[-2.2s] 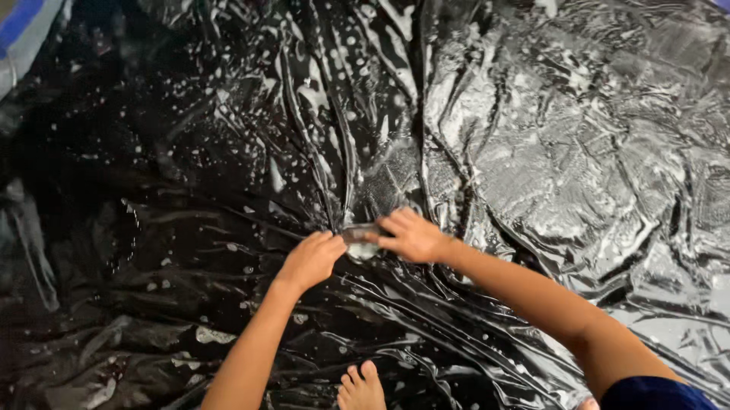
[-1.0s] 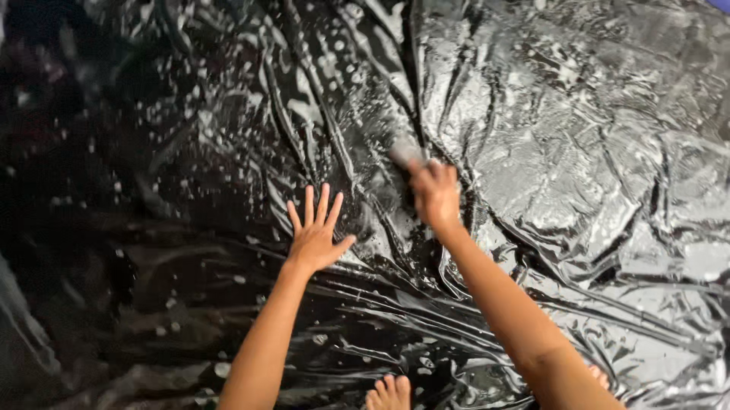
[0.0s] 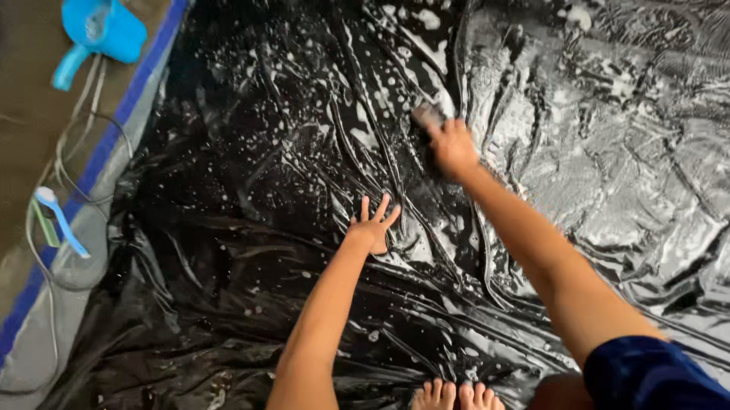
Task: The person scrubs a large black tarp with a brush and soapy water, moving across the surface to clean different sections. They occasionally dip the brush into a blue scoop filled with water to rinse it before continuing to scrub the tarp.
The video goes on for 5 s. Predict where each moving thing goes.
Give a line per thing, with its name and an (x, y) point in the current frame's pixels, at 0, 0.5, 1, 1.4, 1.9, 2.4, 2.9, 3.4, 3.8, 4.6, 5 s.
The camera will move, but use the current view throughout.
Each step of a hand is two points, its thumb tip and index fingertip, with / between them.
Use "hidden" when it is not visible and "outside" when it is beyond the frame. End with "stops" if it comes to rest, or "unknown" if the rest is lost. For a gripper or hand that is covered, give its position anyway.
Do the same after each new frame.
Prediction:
small brown scrub brush: (431, 122) (422, 112) (385, 148) (386, 153) (386, 153) (386, 153) (384, 152) (352, 227) (368, 224) (368, 171) (315, 244)
left hand: (389, 255)/(401, 213) (395, 249)/(409, 216) (358, 262)/(360, 253) (346, 270)/(346, 263) (339, 292)/(346, 280) (322, 294)/(326, 272) (337, 285)/(343, 256) (340, 262)/(341, 221) (333, 266)/(339, 223) (318, 261)/(319, 216) (304, 262)/(305, 216)
right hand: (428, 147)/(424, 126) (416, 131)/(417, 104) (385, 175)/(375, 146) (343, 281)/(353, 266) (335, 305)/(341, 297) (315, 310)/(315, 277) (376, 178)/(380, 157) (362, 183)/(358, 170) (385, 229)/(365, 211) (374, 189)/(358, 166) (314, 258)/(330, 257)

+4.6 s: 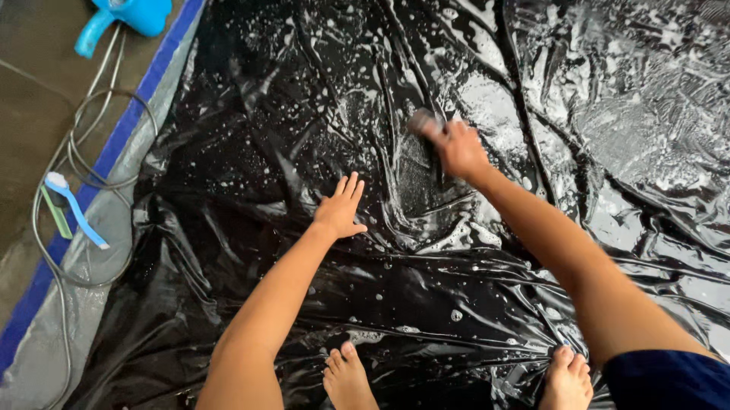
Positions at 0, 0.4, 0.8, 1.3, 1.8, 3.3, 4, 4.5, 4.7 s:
small brown scrub brush: (429, 126) (376, 209) (349, 207) (351, 146) (341, 148) (414, 180) (446, 194) (430, 221) (456, 142)
left hand: (367, 237)/(364, 189) (353, 238)/(349, 190) (344, 239)/(325, 186) (336, 236)/(323, 187) (325, 233)/(308, 187) (384, 224)/(387, 186) (399, 231)/(401, 186) (392, 238)/(402, 204) (379, 238)/(392, 203)
right hand: (434, 147)/(417, 123) (378, 222)/(388, 225) (347, 185)/(369, 200) (341, 153)/(365, 176) (354, 168)/(334, 152) (426, 197)/(406, 181) (468, 178)/(456, 156) (450, 232)/(422, 224) (448, 164)/(450, 133)

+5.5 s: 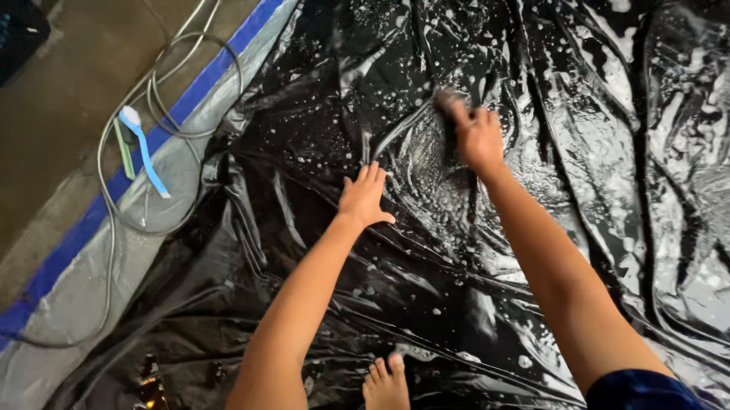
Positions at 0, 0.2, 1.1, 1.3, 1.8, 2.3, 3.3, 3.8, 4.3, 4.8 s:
small brown scrub brush: (453, 107) (395, 140) (380, 150) (445, 98) (454, 117) (436, 102) (369, 76) (338, 66) (292, 40) (294, 51)
left hand: (396, 230)/(386, 176) (396, 230)/(362, 168) (389, 185)/(365, 131) (391, 174)/(377, 125) (417, 168)/(412, 124) (387, 180)/(408, 127) (361, 167)/(386, 139) (328, 150)/(329, 114) (313, 92)/(304, 68) (268, 25)/outside
right hand: (455, 127)/(446, 97) (419, 134)/(407, 108) (396, 170)/(378, 154) (448, 129)/(445, 98) (465, 153)/(459, 124) (458, 141)/(428, 104) (385, 112)/(364, 83) (362, 101)/(344, 75) (313, 78)/(295, 43) (273, 24)/(283, 4)

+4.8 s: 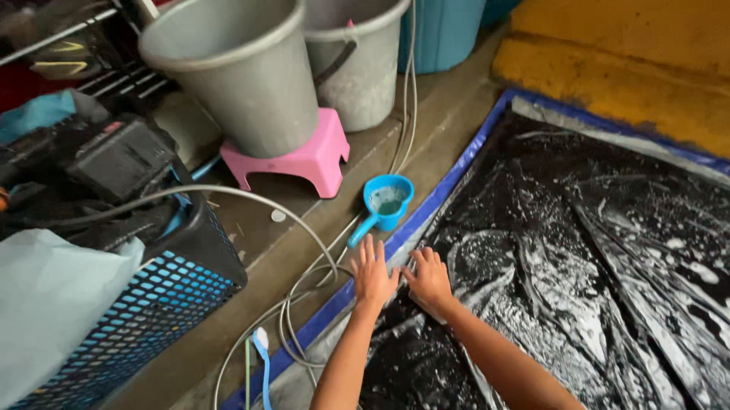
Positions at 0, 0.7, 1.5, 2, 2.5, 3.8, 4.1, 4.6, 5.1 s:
small brown scrub brush: (427, 306) (427, 306) (427, 306) (426, 307) (448, 300) (441, 334) (435, 323) (436, 297) (436, 286)
blue plastic water scoop: (387, 203) (389, 212) (392, 259) (392, 274) (398, 281) (389, 291) (380, 288) (367, 279) (367, 276)
left hand: (398, 275)/(381, 248) (386, 257)/(379, 238) (379, 330)/(376, 304) (403, 333)/(383, 315) (395, 316)/(385, 323) (375, 325)/(364, 329) (362, 322)/(352, 323) (346, 314)/(339, 316) (348, 322)/(346, 298)
right hand: (401, 273)/(409, 258) (381, 251)/(386, 245) (369, 318)/(375, 301) (421, 324)/(429, 307) (446, 324)/(457, 304) (450, 350)/(453, 342) (440, 339)/(443, 332) (438, 318)/(437, 297) (437, 307)/(438, 287)

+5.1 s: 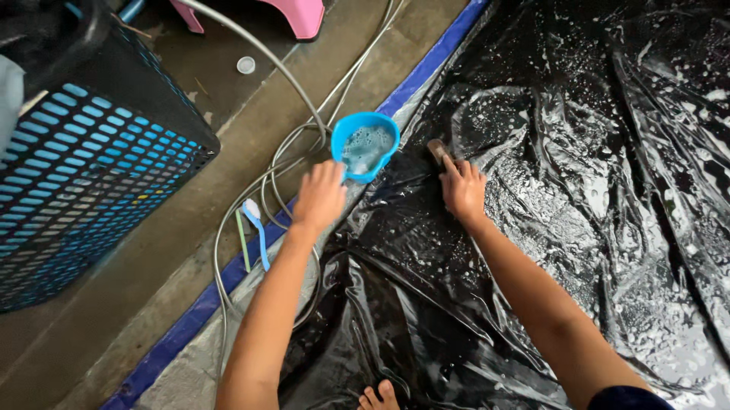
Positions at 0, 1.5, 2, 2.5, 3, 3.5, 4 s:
small brown scrub brush: (443, 156) (400, 182) (417, 169) (453, 148) (422, 157) (408, 161) (364, 127)
blue plastic water scoop: (365, 147) (365, 147) (365, 147) (365, 147) (368, 144) (371, 127) (368, 129)
left hand: (346, 196)/(342, 171) (396, 210)/(384, 172) (405, 231)/(405, 197) (365, 191)/(342, 163) (358, 184)/(341, 177) (362, 166)/(347, 157) (377, 193)/(375, 183)
right hand: (441, 179)/(443, 158) (412, 201)/(398, 185) (423, 184)/(411, 167) (452, 177)/(454, 148) (426, 185)/(426, 155) (411, 188)/(420, 156) (369, 142)/(366, 125)

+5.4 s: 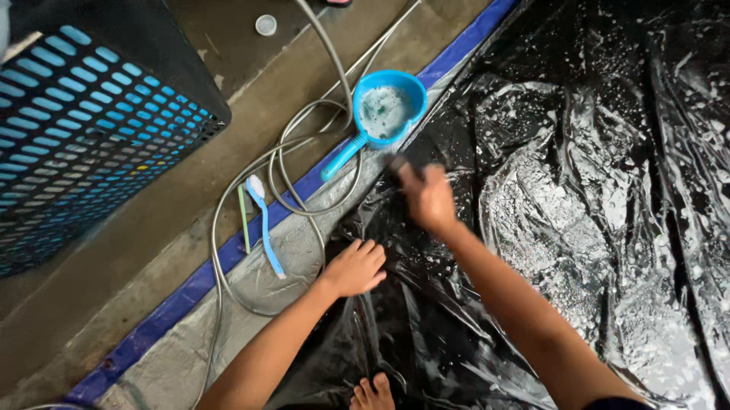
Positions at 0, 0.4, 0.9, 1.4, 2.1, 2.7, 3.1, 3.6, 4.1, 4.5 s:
small brown scrub brush: (405, 172) (364, 219) (373, 217) (423, 199) (458, 209) (408, 179) (490, 135) (455, 224) (426, 288) (417, 275)
left hand: (391, 281)/(383, 262) (374, 276)/(383, 258) (363, 287)/(357, 282) (379, 276)/(368, 236) (370, 288)/(381, 238) (399, 274)/(398, 241) (417, 274)/(419, 236) (408, 300)/(416, 227) (395, 295)/(411, 230) (391, 293)/(395, 244)
right hand: (404, 186)/(400, 168) (369, 231)/(358, 216) (379, 232)/(368, 217) (420, 221)/(420, 199) (453, 227)/(443, 207) (405, 199)/(399, 177) (485, 159)/(486, 131) (454, 243)/(452, 247) (444, 300)/(420, 289) (431, 278)/(423, 278)

